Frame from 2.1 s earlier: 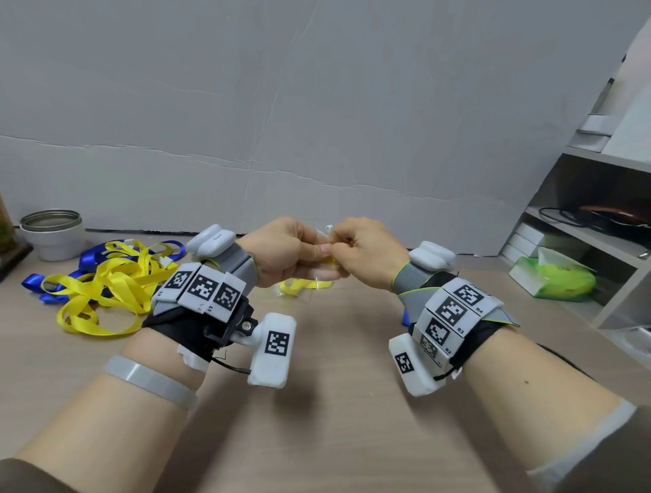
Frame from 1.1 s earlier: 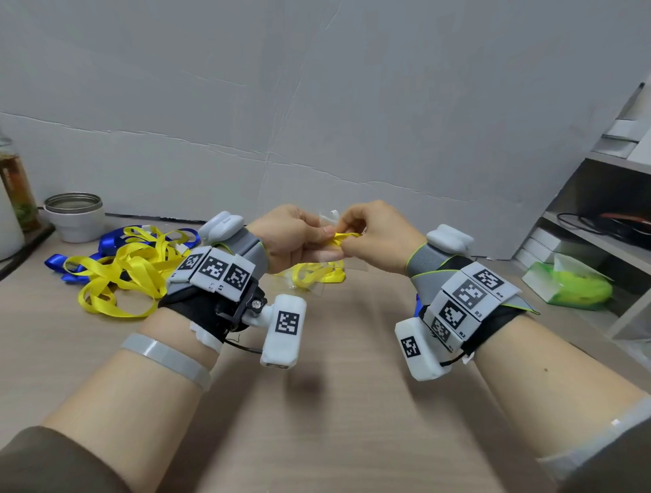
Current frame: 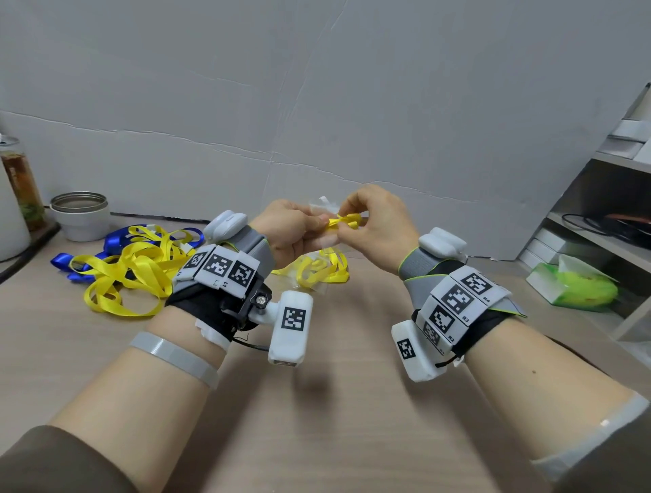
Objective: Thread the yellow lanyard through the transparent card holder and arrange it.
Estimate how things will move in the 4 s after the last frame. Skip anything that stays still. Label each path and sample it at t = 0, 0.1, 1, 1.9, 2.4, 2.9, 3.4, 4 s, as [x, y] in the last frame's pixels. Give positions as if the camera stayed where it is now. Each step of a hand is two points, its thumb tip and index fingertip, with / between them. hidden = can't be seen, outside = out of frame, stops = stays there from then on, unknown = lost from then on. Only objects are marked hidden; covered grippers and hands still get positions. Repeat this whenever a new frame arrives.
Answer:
clear card holder with yellow lanyard: [334, 221] [334, 218] [342, 220] [409, 236] [462, 288] [435, 311] stops
clear card holder with yellow lanyard: hidden hidden hidden hidden hidden [338, 251] [363, 224] [361, 218]
left hand: [324, 224]/[337, 222] [325, 223]/[338, 219] [321, 221]/[330, 219] [335, 232]/[325, 236] unknown
right hand: [339, 226]/[340, 218] [339, 222]/[342, 219] [362, 235]/[368, 244] [403, 246]/[406, 250] [447, 295]/[447, 299] [447, 285]/[462, 286] [361, 253]/[353, 228] [376, 224]/[377, 214]

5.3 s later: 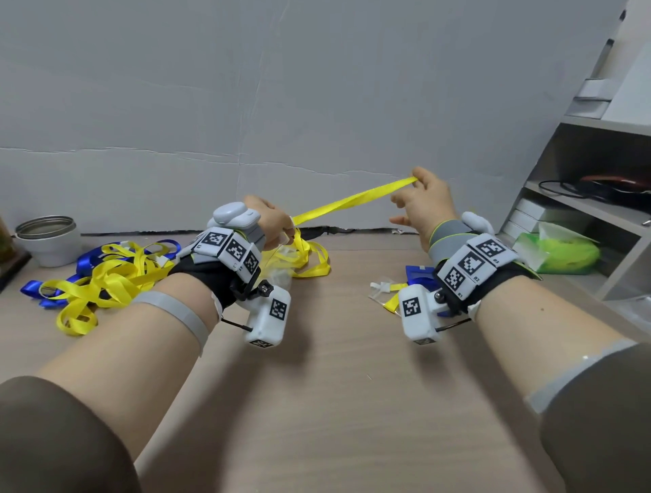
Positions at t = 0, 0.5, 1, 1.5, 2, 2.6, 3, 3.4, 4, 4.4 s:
clear card holder with yellow lanyard: [305, 218] [319, 234] [312, 215] [307, 225] [313, 226] [303, 218] [319, 222] [316, 253] [309, 243] [307, 228]
left hand: [296, 232]/[293, 235] [315, 221]/[314, 225] [310, 200]/[312, 213] [308, 241]/[309, 222] [310, 235]/[313, 230] [303, 209]/[300, 211] [312, 217]/[311, 217] [311, 245]/[309, 242] [300, 235]/[298, 231] [299, 225]/[295, 225]
right hand: [399, 203]/[412, 179] [349, 227]/[343, 216] [330, 214]/[320, 217] [317, 234]/[324, 247] [335, 232]/[329, 233] [313, 234]/[306, 240] [314, 246]/[310, 254] [321, 247]/[340, 258] [335, 239]/[335, 246] [315, 227]/[307, 235]

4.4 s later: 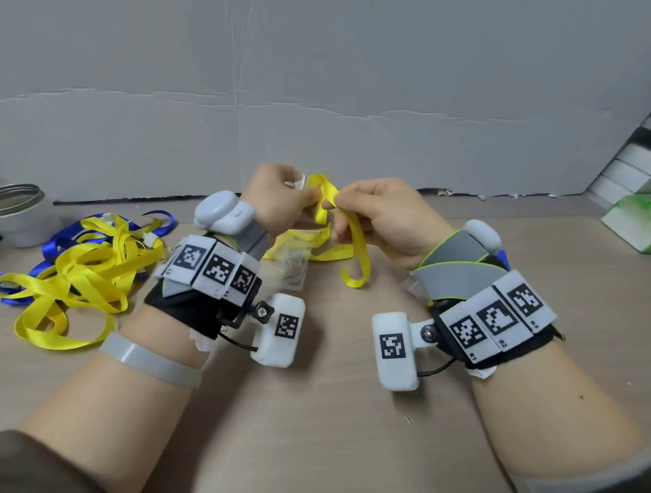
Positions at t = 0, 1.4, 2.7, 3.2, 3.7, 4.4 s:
clear card holder with yellow lanyard: [325, 201] [325, 229] [334, 190] [344, 200] [338, 202] [345, 211]
left hand: [315, 194]/[309, 194] [337, 211]/[327, 197] [320, 195]/[321, 199] [345, 195]/[348, 200] [335, 189]/[341, 202] [339, 202]/[337, 211]
right hand: [337, 201]/[326, 212] [345, 212]/[351, 218] [368, 176]/[366, 172] [352, 181]/[349, 182] [349, 206]/[333, 195] [324, 227]/[349, 235]

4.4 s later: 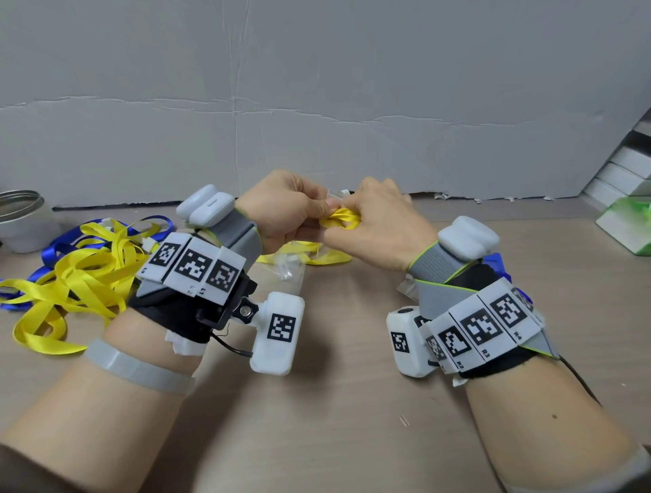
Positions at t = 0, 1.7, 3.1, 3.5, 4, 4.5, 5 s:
clear card holder with yellow lanyard: [341, 215] [339, 184] [437, 265] stops
clear card holder with yellow lanyard: hidden hidden [307, 220] [318, 228] [333, 213] [349, 180] [333, 205]
left hand: [335, 206]/[334, 215] [319, 177]/[330, 178] [295, 204]/[295, 215] [314, 210]/[323, 204] [316, 191]/[332, 190] [299, 152]/[312, 144] [335, 226]/[350, 190]
right hand: [320, 232]/[345, 238] [352, 199]/[360, 214] [437, 206]/[441, 210] [331, 213]/[344, 190] [348, 207]/[341, 197] [347, 192]/[355, 209] [330, 201]/[337, 222]

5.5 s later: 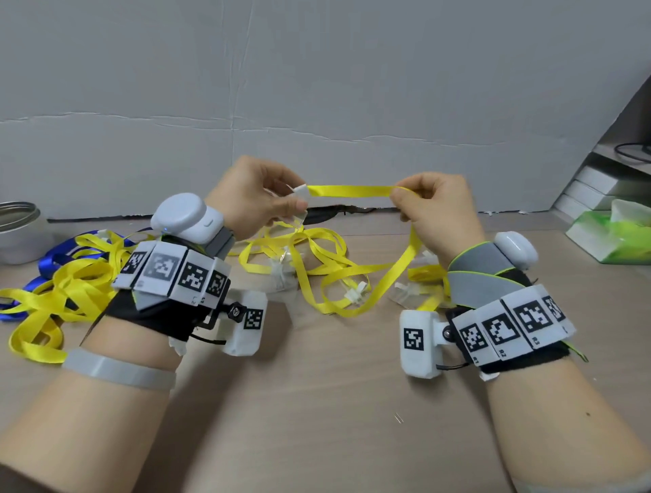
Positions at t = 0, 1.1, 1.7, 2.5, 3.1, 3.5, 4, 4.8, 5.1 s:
clear card holder with yellow lanyard: [310, 199] [283, 191] [309, 237] [332, 214] [323, 197] [328, 235] [319, 222] [323, 244] [320, 249]
left hand: [308, 202]/[306, 195] [266, 173]/[270, 191] [307, 220]/[305, 200] [329, 217]/[334, 208] [315, 187]/[320, 176] [326, 236]/[325, 229] [318, 221]/[314, 223] [317, 232]/[317, 231] [317, 241]/[318, 240]
right hand: [396, 193]/[393, 195] [415, 207]/[436, 173] [388, 213]/[389, 193] [335, 228]/[337, 209] [344, 194]/[342, 213] [338, 239]/[336, 242] [347, 223]/[348, 235] [335, 252]/[341, 264] [335, 231]/[353, 250]

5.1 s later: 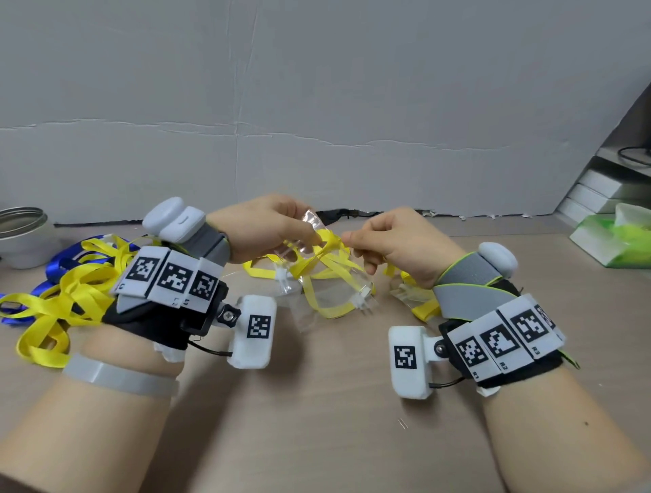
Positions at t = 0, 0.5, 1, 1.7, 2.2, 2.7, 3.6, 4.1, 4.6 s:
clear card holder with yellow lanyard: [323, 254] [323, 234] [312, 206] [323, 266] [328, 255] [338, 210] [337, 214] stops
left hand: [321, 246]/[322, 245] [310, 220]/[310, 221] [301, 196]/[308, 196] [325, 229]/[321, 235] [341, 214]/[327, 219] [332, 204]/[339, 206] [341, 208]/[351, 218] [336, 204]/[350, 213] [334, 213]/[348, 217]
right hand: [339, 236]/[356, 255] [352, 229]/[346, 237] [323, 236]/[314, 245] [343, 247]/[328, 241] [345, 232]/[350, 235] [359, 215]/[360, 214] [348, 210]/[339, 205] [347, 207]/[330, 200] [349, 216]/[334, 215]

